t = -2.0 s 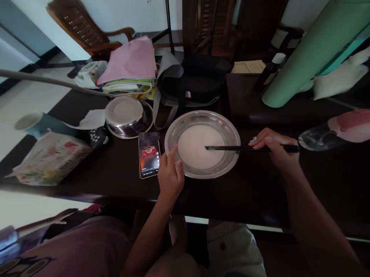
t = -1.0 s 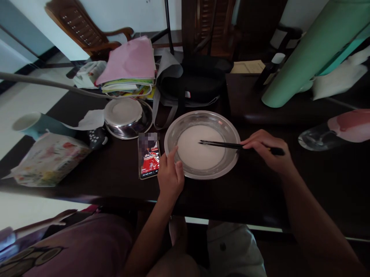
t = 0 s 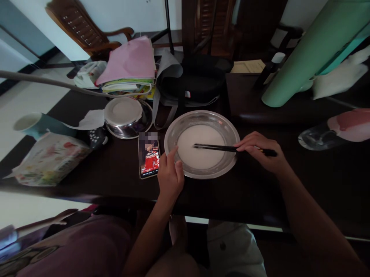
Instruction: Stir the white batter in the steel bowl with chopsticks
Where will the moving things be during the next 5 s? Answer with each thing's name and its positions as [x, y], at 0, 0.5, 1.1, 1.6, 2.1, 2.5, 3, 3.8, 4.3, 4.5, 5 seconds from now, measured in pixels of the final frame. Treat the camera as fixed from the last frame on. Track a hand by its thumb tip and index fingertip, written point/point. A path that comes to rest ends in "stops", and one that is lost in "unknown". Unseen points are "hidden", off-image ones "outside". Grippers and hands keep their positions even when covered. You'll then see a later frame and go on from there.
pair of black chopsticks: [235, 149] [248, 146] [237, 151] [244, 146] [244, 152] [241, 153] [239, 147] [244, 146] [246, 152] [242, 148] [250, 149]
right hand: [247, 146]/[240, 152] [256, 140]/[247, 150] [249, 145]/[241, 153] [251, 142]/[244, 151] [252, 144]/[244, 153] [251, 144]/[243, 154] [249, 145]/[242, 152] [252, 142]/[244, 151] [254, 143]/[246, 154] [252, 143]/[244, 152] [256, 140]/[248, 152]

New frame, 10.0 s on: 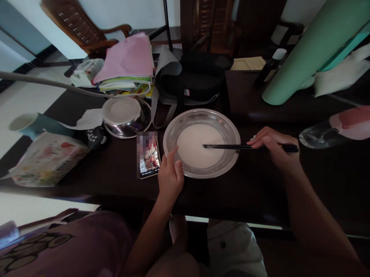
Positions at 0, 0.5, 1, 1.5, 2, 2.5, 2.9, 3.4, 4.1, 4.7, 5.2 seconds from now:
pair of black chopsticks: [251, 147] [248, 151] [237, 150] [245, 146] [243, 151] [242, 146] [248, 148] [242, 152] [253, 148] [240, 146] [251, 148]
right hand: [258, 139]/[249, 150] [257, 140]/[248, 152] [248, 145]/[241, 152] [253, 141]/[246, 151] [253, 143]/[245, 152] [251, 142]/[244, 150] [254, 141]/[246, 151] [251, 142]/[245, 153] [261, 137]/[252, 150] [250, 143]/[243, 151] [257, 138]/[249, 150]

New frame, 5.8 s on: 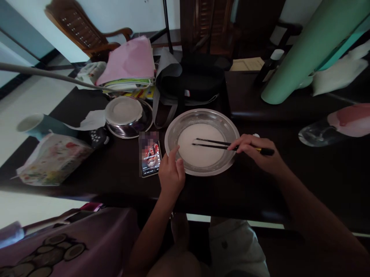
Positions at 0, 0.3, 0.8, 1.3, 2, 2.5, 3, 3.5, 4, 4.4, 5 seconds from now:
pair of black chopsticks: [234, 146] [249, 147] [241, 149] [241, 149] [239, 148] [246, 141] [250, 146] [238, 146] [243, 141] [245, 140] [244, 144]
left hand: [179, 158]/[179, 147] [179, 158]/[179, 147] [177, 159]/[178, 148] [181, 158]/[179, 145] [179, 162]/[179, 149] [178, 162]/[178, 150] [178, 162]/[178, 150] [151, 169]/[124, 157] [137, 157]/[125, 149] [129, 155]/[134, 147] [128, 156]/[137, 150]
right hand: [243, 144]/[239, 155] [255, 136]/[248, 153] [253, 137]/[247, 149] [250, 139]/[246, 151] [250, 138]/[246, 148] [253, 134]/[248, 145] [256, 131]/[252, 145] [250, 138]/[246, 147] [251, 133]/[248, 144] stops

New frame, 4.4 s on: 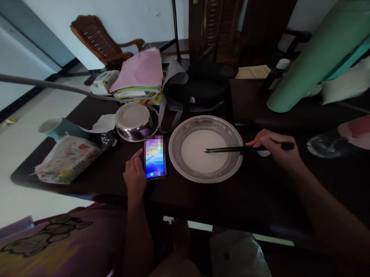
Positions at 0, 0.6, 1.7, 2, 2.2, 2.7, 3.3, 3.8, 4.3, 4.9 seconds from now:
pair of black chopsticks: [249, 148] [247, 153] [248, 151] [246, 153] [255, 150] [250, 154] [255, 152] [252, 150] [253, 151] [257, 150]
left hand: [135, 158]/[140, 151] [135, 159]/[143, 153] [146, 171]/[153, 163] [143, 156]/[149, 149] [146, 152]/[150, 146] [146, 157]/[151, 149] [150, 156]/[152, 146] [150, 154]/[152, 145] [155, 165]/[158, 156] [180, 170]/[170, 151]

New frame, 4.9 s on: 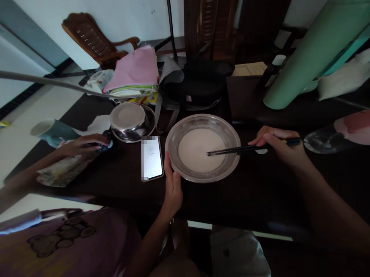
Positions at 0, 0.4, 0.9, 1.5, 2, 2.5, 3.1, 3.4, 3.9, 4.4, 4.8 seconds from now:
pair of black chopsticks: [253, 148] [250, 151] [237, 150] [244, 153] [242, 147] [253, 147] [248, 145] [243, 146] [251, 150] [241, 152] [248, 146]
right hand: [257, 136]/[253, 149] [254, 139]/[250, 150] [248, 145]/[244, 152] [252, 142]/[249, 152] [251, 142]/[247, 150] [255, 137]/[251, 149] [252, 140]/[248, 150] [251, 141]/[247, 150] [254, 140]/[250, 151] [251, 144]/[247, 153] [254, 140]/[251, 150]

